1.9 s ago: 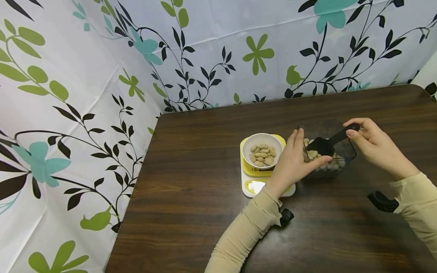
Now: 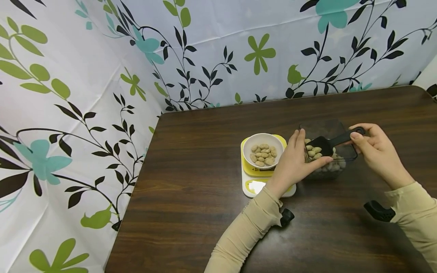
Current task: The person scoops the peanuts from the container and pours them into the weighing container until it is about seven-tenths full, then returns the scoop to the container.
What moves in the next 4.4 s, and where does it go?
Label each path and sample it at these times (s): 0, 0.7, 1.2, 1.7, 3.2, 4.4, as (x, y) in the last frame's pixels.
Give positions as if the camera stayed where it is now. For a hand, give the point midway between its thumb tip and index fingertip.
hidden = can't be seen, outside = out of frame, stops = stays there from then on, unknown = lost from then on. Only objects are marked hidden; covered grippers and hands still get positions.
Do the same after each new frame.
black plastic scoop: (331, 143) (335, 140) (336, 139) (343, 137) (349, 129) (293, 123)
small scoopful of peanuts: hidden (316, 148) (317, 148) (324, 144) (326, 134) (275, 133)
right hand: (347, 132) (354, 127) (353, 126) (361, 126) (371, 119) (308, 110)

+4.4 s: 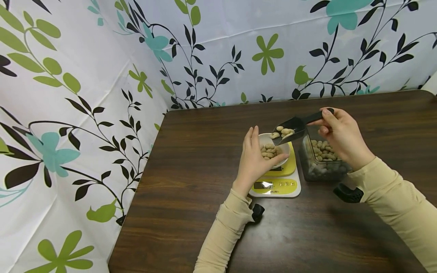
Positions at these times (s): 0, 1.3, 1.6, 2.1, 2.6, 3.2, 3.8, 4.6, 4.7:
black plastic scoop: (301, 124) (295, 131) (295, 131) (318, 116) (353, 116) (346, 133) (341, 138) (337, 140) (338, 140)
right hand: (317, 111) (307, 116) (307, 115) (338, 98) (377, 99) (358, 117) (351, 126) (343, 132) (344, 132)

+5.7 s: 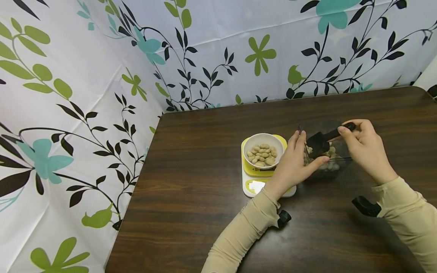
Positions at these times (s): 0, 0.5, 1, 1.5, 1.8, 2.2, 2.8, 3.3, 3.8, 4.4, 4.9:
black plastic scoop: (326, 138) (327, 143) (331, 141) (334, 140) (332, 143) (339, 142) (340, 142) (345, 142) (342, 144) (346, 144) (350, 143)
right hand: (336, 126) (338, 135) (347, 128) (351, 127) (348, 130) (357, 129) (360, 131) (364, 132) (362, 133) (368, 137) (372, 136)

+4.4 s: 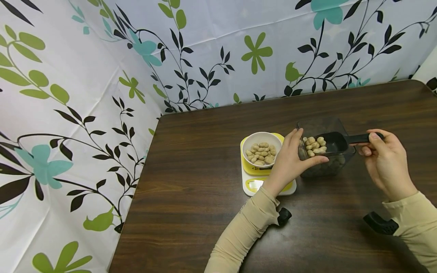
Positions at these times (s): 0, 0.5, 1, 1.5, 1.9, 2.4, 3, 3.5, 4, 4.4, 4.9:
black plastic scoop: (343, 140) (348, 139) (345, 141) (347, 139) (347, 131) (322, 118) (297, 123) (288, 128) (286, 128) (288, 128) (294, 119)
large scoopful of peanuts: (315, 145) (319, 141) (319, 145) (319, 142) (319, 136) (296, 124) (275, 130) (271, 137) hidden hidden hidden
right hand: (365, 133) (369, 132) (364, 132) (364, 131) (366, 122) (342, 107) (313, 111) (301, 114) (300, 114) (301, 114) (314, 103)

